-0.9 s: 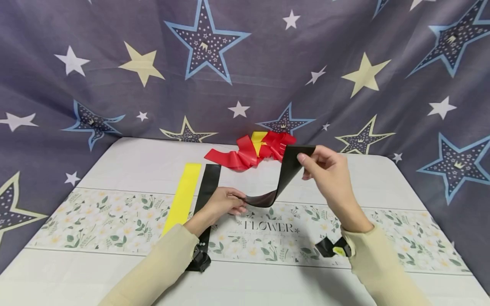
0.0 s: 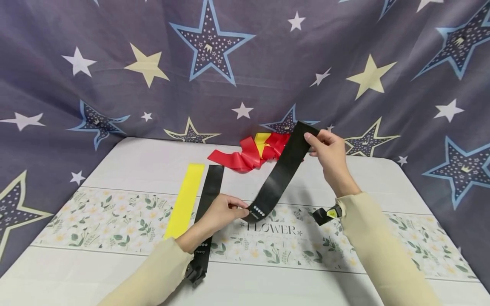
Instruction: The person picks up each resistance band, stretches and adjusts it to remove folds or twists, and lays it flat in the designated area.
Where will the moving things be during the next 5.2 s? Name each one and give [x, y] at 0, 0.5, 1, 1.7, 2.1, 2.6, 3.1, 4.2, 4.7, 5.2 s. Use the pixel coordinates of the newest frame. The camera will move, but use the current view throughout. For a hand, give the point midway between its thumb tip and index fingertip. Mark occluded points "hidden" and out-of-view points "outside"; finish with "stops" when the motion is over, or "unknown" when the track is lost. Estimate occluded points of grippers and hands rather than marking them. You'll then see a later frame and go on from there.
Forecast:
black resistance band: [281, 176] [263, 185] [246, 204] [232, 222] [231, 209] [229, 213] stops
left hand: [243, 210] [238, 219] [229, 244] [215, 262] [215, 251] [211, 260] [209, 262] [219, 205] [225, 160] [234, 151]
right hand: [303, 138] [277, 148] [253, 163] [240, 177] [238, 164] [235, 167] [234, 167] [239, 164] [238, 167] [235, 168]

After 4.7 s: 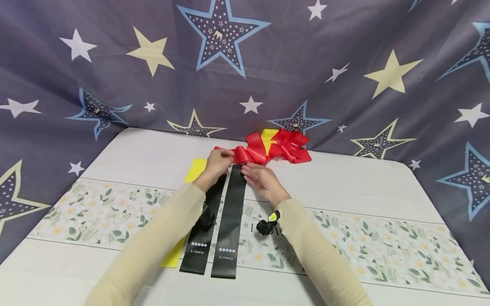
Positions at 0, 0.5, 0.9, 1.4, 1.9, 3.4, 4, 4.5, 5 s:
red resistance band: [241, 156] [249, 153] [255, 147] [265, 145] [271, 152] [285, 188] [285, 199] [286, 186] [287, 191]
left hand: [230, 157] [239, 147] [243, 140] [254, 135] [260, 143] [268, 211] [259, 227] [248, 213] [242, 193]
right hand: [243, 165] [240, 166] [244, 160] [259, 152] [273, 147] [291, 154] [300, 152] [309, 145] [304, 159]

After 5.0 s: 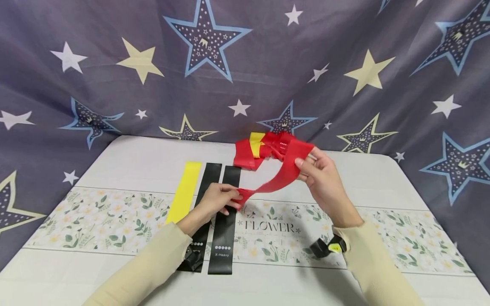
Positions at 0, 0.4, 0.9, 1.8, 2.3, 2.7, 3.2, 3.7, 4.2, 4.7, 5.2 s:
red resistance band: [274, 184] [261, 211] [258, 210] [254, 220] [255, 220] [253, 213] [253, 215] stops
left hand: [235, 192] [231, 181] [219, 172] [232, 178] [241, 179] [241, 166] [244, 167] [245, 164] [242, 162] [232, 157] [233, 151]
right hand: [290, 155] [280, 199] [283, 225] [268, 260] [262, 264] [257, 258] [255, 261] [254, 259] [258, 255] [260, 252] [260, 250]

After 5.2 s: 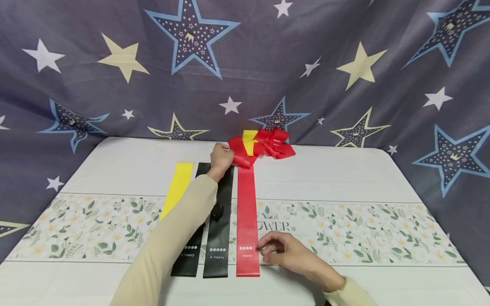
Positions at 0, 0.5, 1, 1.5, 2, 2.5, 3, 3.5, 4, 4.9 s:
red resistance band: [242, 153] [245, 155] [241, 155] [245, 157] [247, 170] [244, 175] [244, 177] [241, 174] [239, 177] [246, 178]
left hand: [226, 150] [235, 153] [222, 155] [231, 149] [235, 168] [233, 173] [228, 179] [223, 175] [226, 177] [245, 166]
right hand: [256, 251] [257, 244] [260, 233] [258, 228] [251, 205] [245, 195] [242, 190] [237, 190] [229, 195] [230, 195]

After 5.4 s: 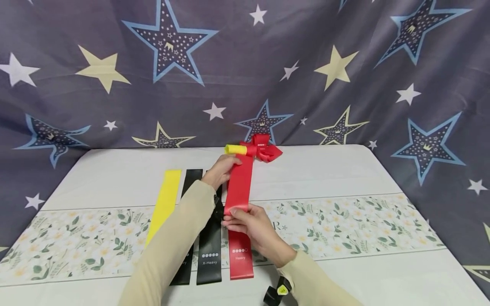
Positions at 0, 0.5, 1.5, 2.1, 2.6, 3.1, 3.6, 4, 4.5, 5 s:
red resistance band: [240, 184] [241, 192] [249, 214] [257, 214] [260, 207] [263, 202] [267, 198] [272, 206] [276, 215] [281, 211]
left hand: [238, 160] [235, 155] [233, 160] [218, 163] [208, 172] [207, 188] [207, 192] [205, 194] [216, 192] [226, 210]
right hand: [223, 211] [226, 231] [257, 255] [282, 242] [300, 221] [310, 206] [313, 199] [317, 196] [318, 205] [321, 190]

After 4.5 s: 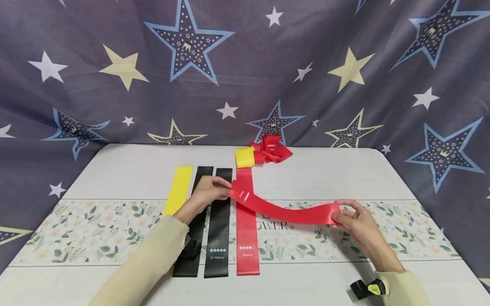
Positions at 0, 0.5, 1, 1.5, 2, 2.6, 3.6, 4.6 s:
red resistance band: [284, 214] [289, 211] [285, 208] [283, 216] [275, 218] [270, 218] stops
left hand: [226, 189] [234, 207] [243, 244] [267, 278] [277, 285] [274, 281] [265, 265] [255, 208]
right hand: [327, 207] [330, 192] [315, 171] [289, 163] [269, 165] [261, 165] [275, 154] [275, 146]

